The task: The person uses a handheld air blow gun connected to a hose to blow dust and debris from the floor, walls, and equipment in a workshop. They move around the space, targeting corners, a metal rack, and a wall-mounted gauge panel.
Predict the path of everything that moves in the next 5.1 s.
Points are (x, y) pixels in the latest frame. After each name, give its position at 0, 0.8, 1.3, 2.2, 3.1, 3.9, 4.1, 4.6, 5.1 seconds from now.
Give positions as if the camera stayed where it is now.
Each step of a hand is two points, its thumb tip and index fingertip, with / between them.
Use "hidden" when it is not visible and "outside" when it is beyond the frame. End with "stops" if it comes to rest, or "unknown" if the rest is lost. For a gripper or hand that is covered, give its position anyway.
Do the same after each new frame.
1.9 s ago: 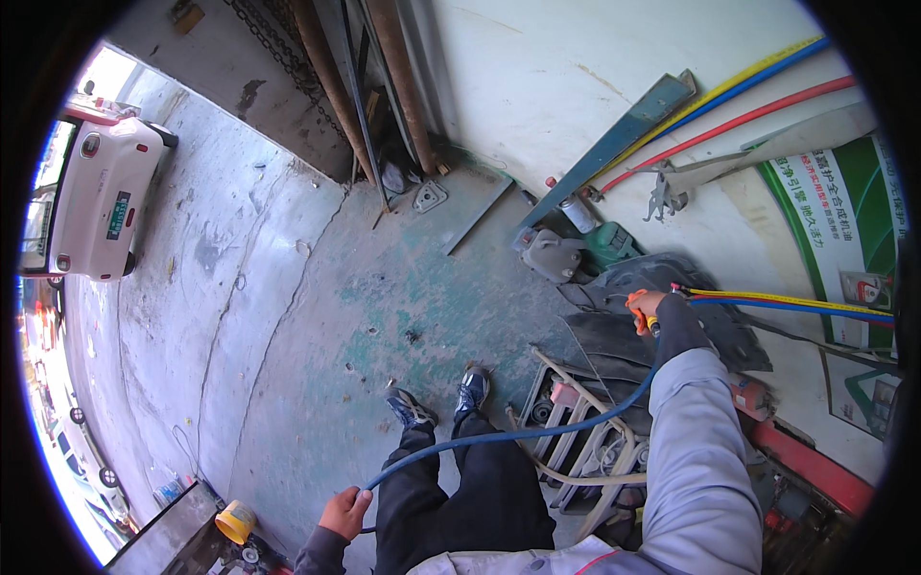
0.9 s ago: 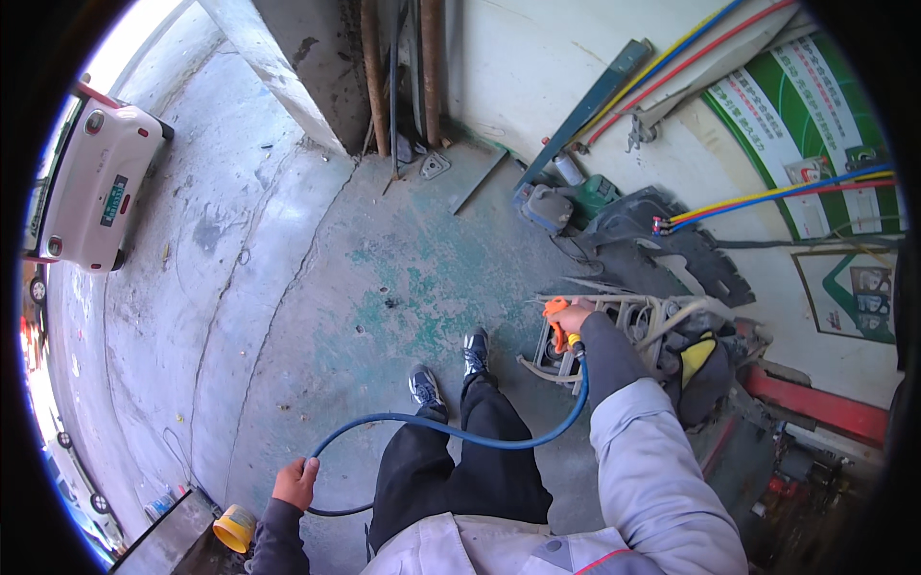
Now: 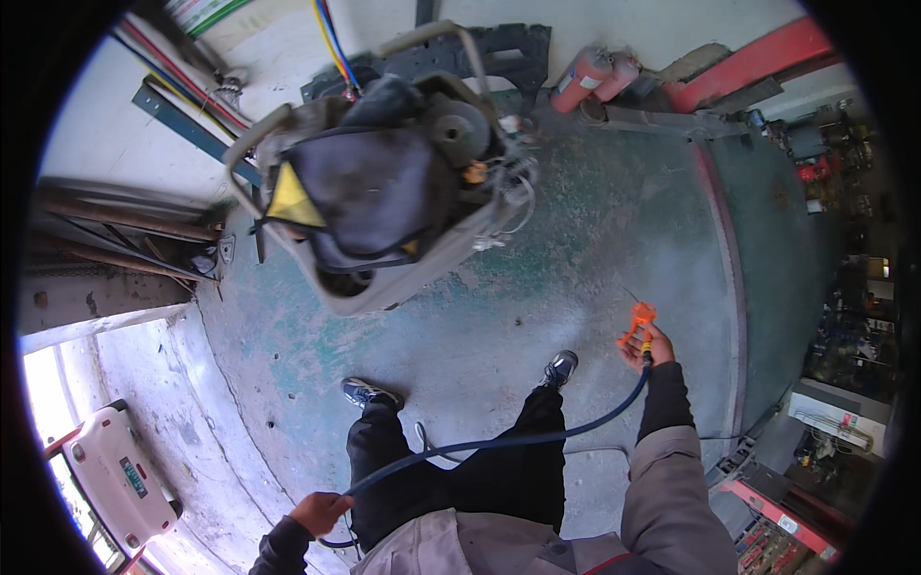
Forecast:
orange air blow gun: (642, 319) (637, 357) (630, 372) (686, 497) (660, 463) (590, 542) (590, 566) outside (517, 570)
blue air hose: (497, 443) (603, 481) (613, 506) (742, 440) (730, 425) (675, 508) (664, 525) (638, 553) (617, 556)
left hand: (350, 503)/(338, 519) outside (620, 574)/outside (778, 431)/(787, 420) (766, 420)/(769, 411) (722, 494)/(727, 485) (710, 511)/(716, 502) (677, 537)/(681, 530) (645, 561)/(649, 556)
right hand: (649, 325)/(632, 330) (637, 356)/(633, 364) (628, 375)/(625, 381) (694, 494)/(693, 485) (670, 456)/(663, 452) (604, 539)/(587, 534) (601, 561)/(585, 561) outside (532, 566)/(517, 563)

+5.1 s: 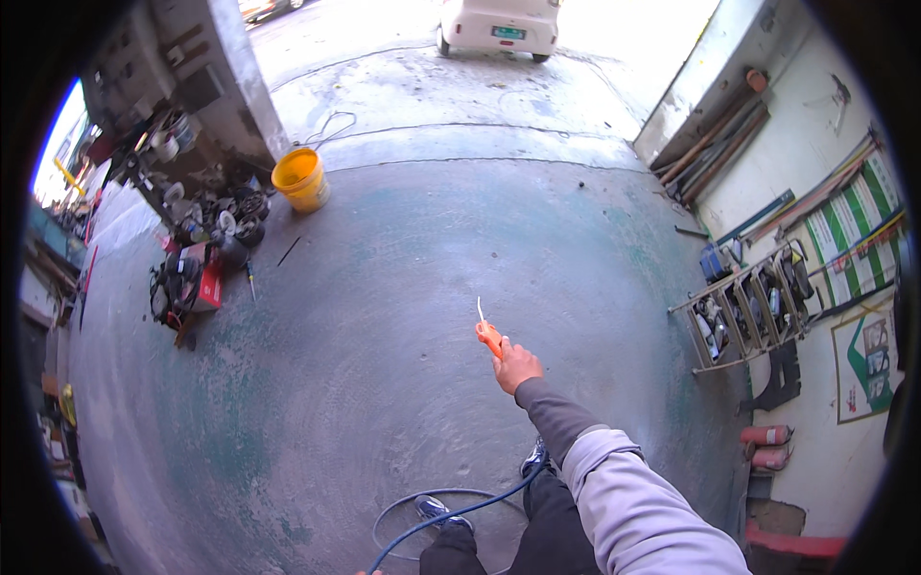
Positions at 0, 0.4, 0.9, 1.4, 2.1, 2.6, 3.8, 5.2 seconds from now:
orange air blow gun: (489, 338) (593, 381) (667, 390) (699, 300) (688, 223) (692, 198) (714, 185) (743, 229)
blue air hose: (460, 512) (524, 494) (629, 399) (656, 277) (683, 208) (676, 188) (701, 171) (720, 186)
left hand: (379, 572)/outside (418, 487)/(416, 502) (585, 330)/(570, 348) (599, 224)/(588, 239) (659, 160)/(658, 171) (639, 155)/(639, 165) (671, 137)/(671, 145) (690, 140)/(689, 149)
right hand: (495, 361)/(506, 341) (598, 389)/(584, 391) (674, 394)/(659, 396) (704, 300)/(694, 303) (694, 223)/(686, 227) (695, 199)/(689, 200) (719, 186)/(712, 188) (743, 228)/(737, 226)

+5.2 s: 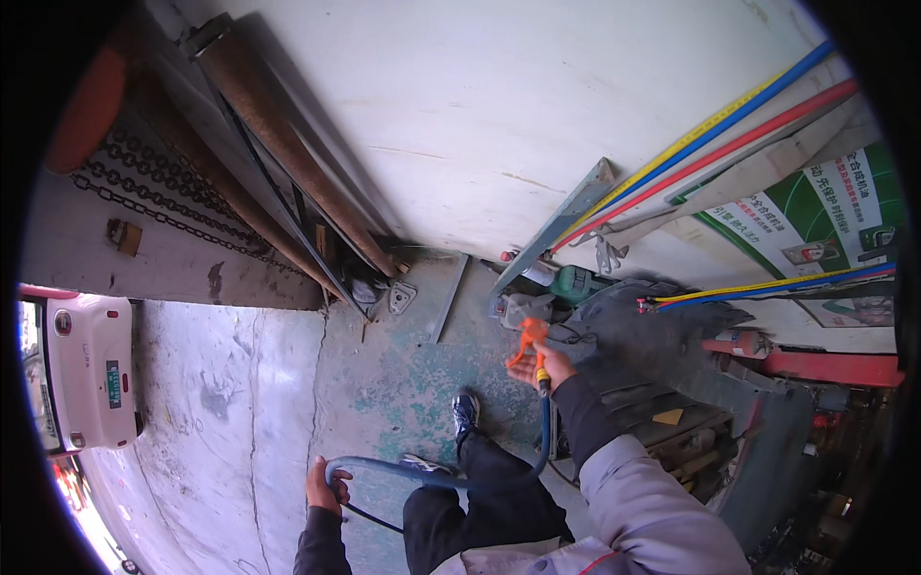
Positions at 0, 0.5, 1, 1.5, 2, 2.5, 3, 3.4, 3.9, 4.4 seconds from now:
orange air blow gun: (532, 335) (528, 322) (516, 319) (547, 369) (529, 399) (486, 435) (432, 537) outside outside outside
blue air hose: (446, 482) (441, 465) (437, 467) (470, 485) (474, 503) (486, 548) outside outside outside outside
left hand: (316, 456)/(338, 465) (313, 486)/(337, 501) (321, 510)/(344, 525) (351, 518)/(368, 534) (378, 546)/(395, 560) outside outside outside outside outside
right hand: (532, 342)/(518, 351) (524, 327)/(520, 336) (508, 327)/(510, 338) (544, 368)/(542, 377) (530, 399)/(525, 409) (489, 436)/(486, 445) (448, 547)/(439, 534) outside outside outside

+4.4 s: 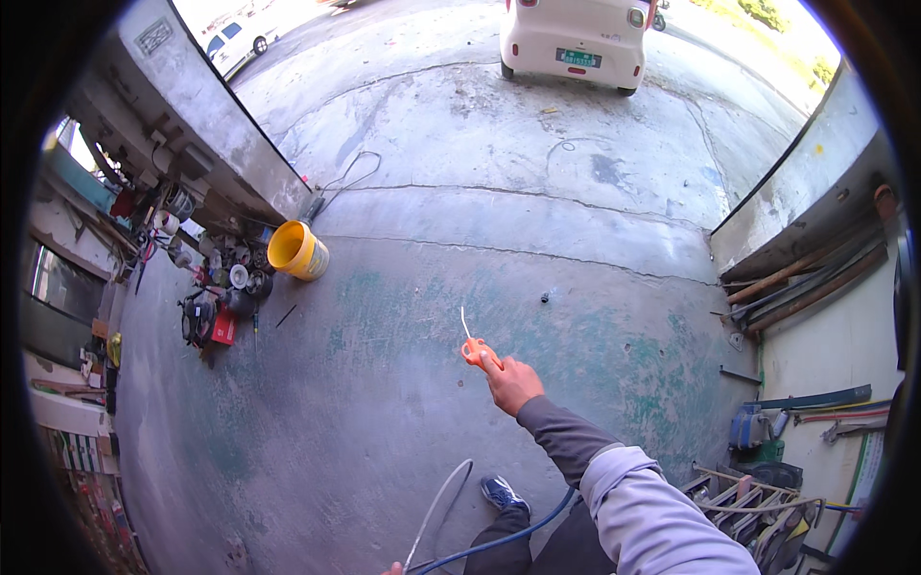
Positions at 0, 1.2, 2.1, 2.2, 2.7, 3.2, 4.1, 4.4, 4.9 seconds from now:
orange air blow gun: (479, 354) (736, 439) (802, 473) (804, 472) (798, 451) (787, 450) (779, 470) (781, 461) (778, 440)
blue air hose: (497, 543) (688, 478) (783, 411) (780, 416) (784, 426) (778, 429) (772, 439) (772, 444) (770, 435)
left hand: (397, 565)/outside (701, 358)/(690, 368) (768, 287)/(762, 301) (771, 293)/(766, 303) (779, 318)/(776, 327) (778, 321)/(776, 330) (777, 338)/(774, 346) (771, 338)/(768, 346) (766, 333)/(763, 342)
right hand: (493, 378)/(486, 357) (739, 442)/(725, 444) (804, 468)/(795, 470) (803, 466)/(796, 469) (794, 448)/(790, 456) (786, 449)/(779, 454) (776, 469)/(771, 475) (779, 458)/(773, 464) (781, 439)/(775, 448)

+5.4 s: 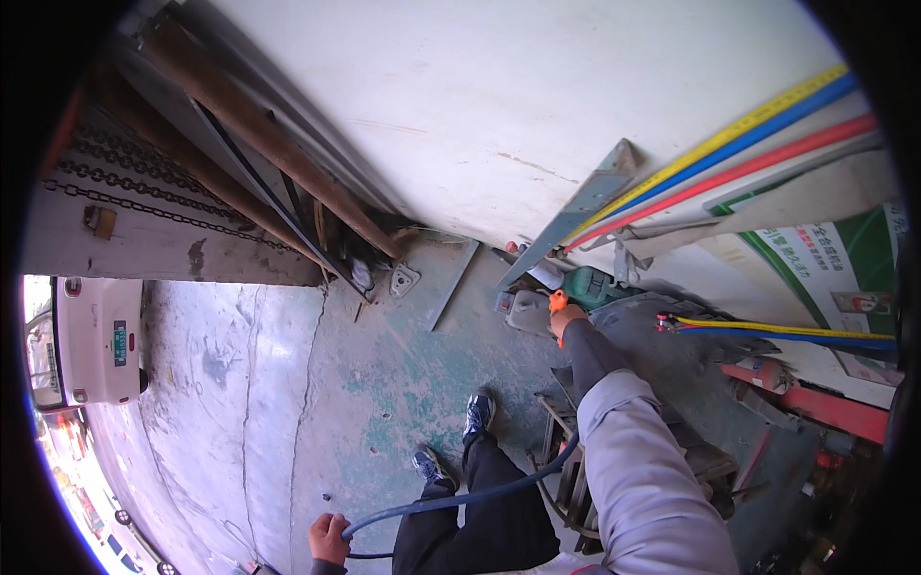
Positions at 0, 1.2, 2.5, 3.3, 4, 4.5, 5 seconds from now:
orange air blow gun: (558, 303) (538, 290) (546, 387) (573, 483) (543, 550) (550, 520) (575, 539)
blue air hose: (482, 494) (495, 473) (477, 525) outside (438, 558) outside outside
left hand: (337, 515)/(345, 529) (386, 522)/(387, 529) (351, 529)/(360, 538) (311, 510)/(316, 523) (314, 525)/(318, 536) outside outside
right hand: (550, 316)/(556, 320) (536, 299)/(540, 305) (545, 388)/(546, 400) (562, 498)/(567, 497) (543, 552)/(531, 547) (537, 533)/(545, 522) (571, 546)/(568, 540)

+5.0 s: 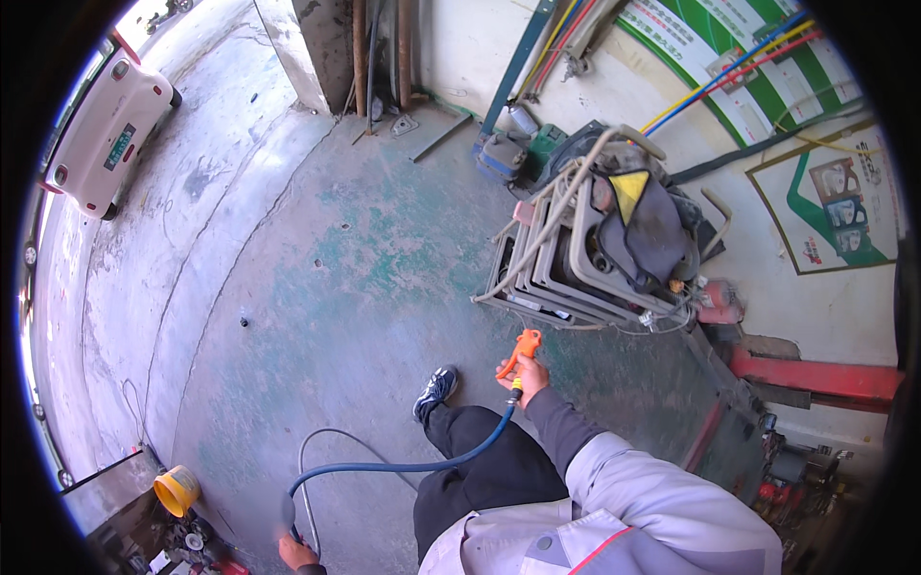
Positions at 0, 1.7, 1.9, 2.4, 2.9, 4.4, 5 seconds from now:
orange air blow gun: (525, 346) (683, 327) (679, 317) (653, 296) (605, 270) (590, 267) (586, 268)
blue air hose: (410, 467) (699, 444) (697, 433) (690, 389) (638, 358) (632, 362) (628, 362)
left hand: (274, 529)/(293, 534) (631, 417)/(627, 430) (629, 406)/(624, 418) (625, 376)/(620, 385) (582, 344)/(572, 348) (590, 338)/(580, 337) (593, 336)/(583, 334)
right hand: (520, 353)/(516, 353) (686, 332)/(682, 339) (682, 323)/(677, 330) (658, 299)/(654, 307) (610, 277)/(604, 281) (596, 274)/(592, 270) (592, 274)/(589, 271)

